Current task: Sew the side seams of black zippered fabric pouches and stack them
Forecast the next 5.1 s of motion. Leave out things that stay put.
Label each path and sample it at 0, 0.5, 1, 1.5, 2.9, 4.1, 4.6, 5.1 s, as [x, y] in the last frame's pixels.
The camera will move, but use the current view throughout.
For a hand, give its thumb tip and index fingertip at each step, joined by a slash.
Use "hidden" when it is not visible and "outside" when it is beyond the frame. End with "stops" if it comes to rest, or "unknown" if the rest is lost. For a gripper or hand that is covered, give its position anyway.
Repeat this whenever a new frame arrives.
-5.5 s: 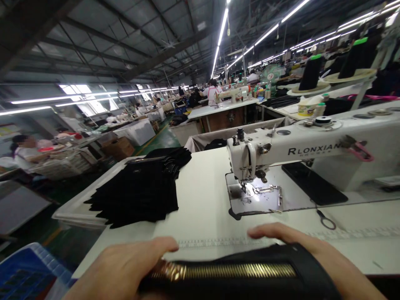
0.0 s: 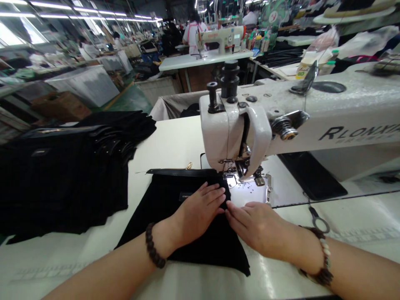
black zippered fabric pouch: [182, 218] [184, 210] [184, 200] [179, 200] [184, 197] [183, 204] [183, 201] [183, 200]
left hand: [223, 210]/[227, 200] [222, 200]/[225, 191] [221, 199]/[223, 185] [211, 227]/[219, 219] [196, 191]/[201, 187] [210, 219]/[224, 218] [224, 239]/[236, 232] [227, 241]/[235, 237]
right hand: [236, 223]/[227, 217] [235, 211]/[226, 209] [239, 203]/[229, 199] [238, 189]/[241, 186] [235, 255]/[226, 217] [253, 276]/[235, 243] [253, 272]/[238, 254] [253, 279]/[239, 251]

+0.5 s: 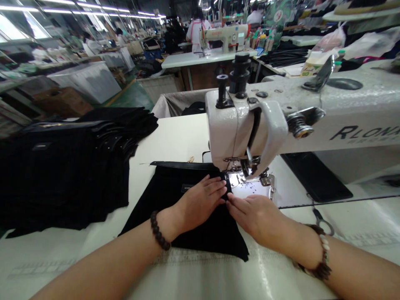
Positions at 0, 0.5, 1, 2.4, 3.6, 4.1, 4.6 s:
black zippered fabric pouch: [185, 208] [185, 199] [181, 198] [186, 196] [185, 203] [185, 199] [185, 199]
left hand: [224, 200]/[227, 191] [223, 198]/[225, 185] [213, 226]/[222, 219] [198, 189]/[204, 186] [213, 219]/[227, 218] [227, 239]/[238, 232] [229, 242]/[237, 237]
right hand: [237, 211]/[228, 208] [242, 203]/[231, 198] [240, 189]/[243, 186] [237, 256]/[228, 217] [256, 278]/[237, 244] [255, 274]/[240, 255] [255, 281]/[241, 252]

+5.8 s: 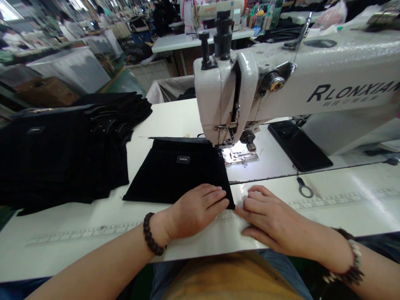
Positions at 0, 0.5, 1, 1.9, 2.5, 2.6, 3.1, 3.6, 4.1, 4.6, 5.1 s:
black zippered fabric pouch: [180, 173] [179, 173] [178, 161] [177, 135] [175, 135] [172, 138] [190, 224] [201, 223] [196, 215] [197, 217] [193, 232]
left hand: [221, 208]/[228, 204] [220, 211]/[226, 205] [215, 192]/[223, 189] [214, 154]/[215, 155] [207, 150]/[211, 149] [200, 153]/[208, 151] [202, 183]/[206, 164] [215, 196]/[222, 172] [208, 195]/[219, 178] [218, 262]/[224, 204] outside/[194, 269]
right hand: [242, 229]/[235, 217] [238, 227]/[229, 208] [233, 211]/[225, 194] [224, 186]/[222, 169] [224, 185]/[222, 169] [224, 184]/[222, 169] [228, 182]/[224, 173] [230, 185]/[229, 180] [229, 186]/[226, 176] [236, 211]/[230, 207] [241, 275]/[224, 247]

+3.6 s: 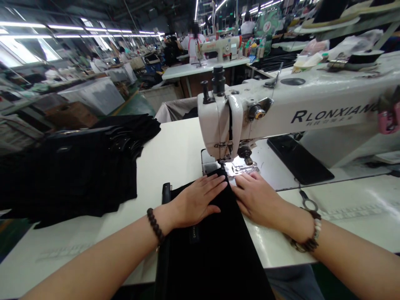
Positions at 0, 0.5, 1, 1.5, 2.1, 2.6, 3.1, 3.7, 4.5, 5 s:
black zippered fabric pouch: [206, 238] [200, 228] [202, 231] [198, 245] [201, 240] [200, 248] [199, 249] [201, 247] [204, 250] [206, 246]
left hand: [219, 209]/[225, 185] [212, 208]/[222, 191] [223, 279]/[228, 217] outside/[199, 278] outside outside outside outside outside outside
right hand: [234, 198]/[233, 193] [233, 199]/[230, 189] [240, 225]/[234, 221] [248, 296]/[229, 263] outside outside outside outside outside outside

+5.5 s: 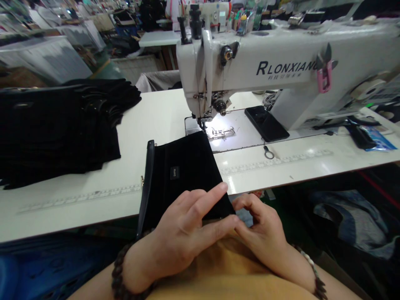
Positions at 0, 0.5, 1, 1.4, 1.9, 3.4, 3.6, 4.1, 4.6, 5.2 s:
black zippered fabric pouch: [186, 178] [183, 170] [181, 165] [183, 172] [186, 179] [183, 182] [181, 180] [180, 180] [181, 172] [178, 147]
left hand: [212, 219]/[234, 217] [206, 195]/[217, 189] [208, 183]/[215, 178] [211, 201]/[215, 207] [209, 219]/[210, 222] [218, 232]/[223, 226] [217, 234]/[222, 227] [211, 232]/[223, 225] [216, 218]/[216, 219] [204, 178]/[204, 183]
right hand: [235, 214]/[238, 216] [230, 194]/[234, 194] [231, 195]/[220, 199] [235, 218]/[223, 222] [235, 226]/[241, 227] [226, 221]/[230, 245] [223, 223]/[228, 244] [245, 233]/[223, 232] [229, 203]/[229, 220] [214, 175]/[212, 183]

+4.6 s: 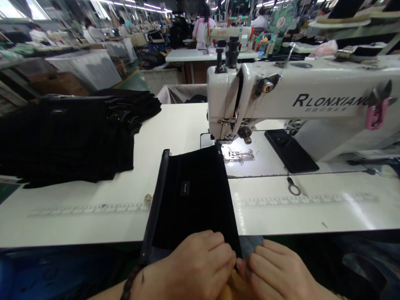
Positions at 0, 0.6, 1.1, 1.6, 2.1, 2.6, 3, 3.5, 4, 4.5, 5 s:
black zippered fabric pouch: [194, 198] [193, 167] [193, 148] [192, 135] [191, 129] [189, 127] [189, 189] [190, 190] [181, 187] stops
left hand: [232, 272]/[230, 271] [219, 211]/[217, 216] [215, 180]/[214, 185] [213, 161]/[214, 163] [211, 147]/[215, 152] [205, 144]/[210, 145] [206, 179]/[215, 171] [216, 182]/[222, 170] [221, 220]/[221, 191] [213, 209]/[223, 195] [220, 213]/[228, 200]
right hand: [250, 255]/[248, 278] [231, 208]/[226, 216] [229, 186]/[222, 184] [221, 170]/[219, 162] [221, 169]/[220, 162] [236, 149]/[240, 160] [230, 165]/[227, 167] [227, 181]/[227, 180] [254, 202]/[232, 193] [240, 213]/[225, 195] [252, 219]/[229, 206]

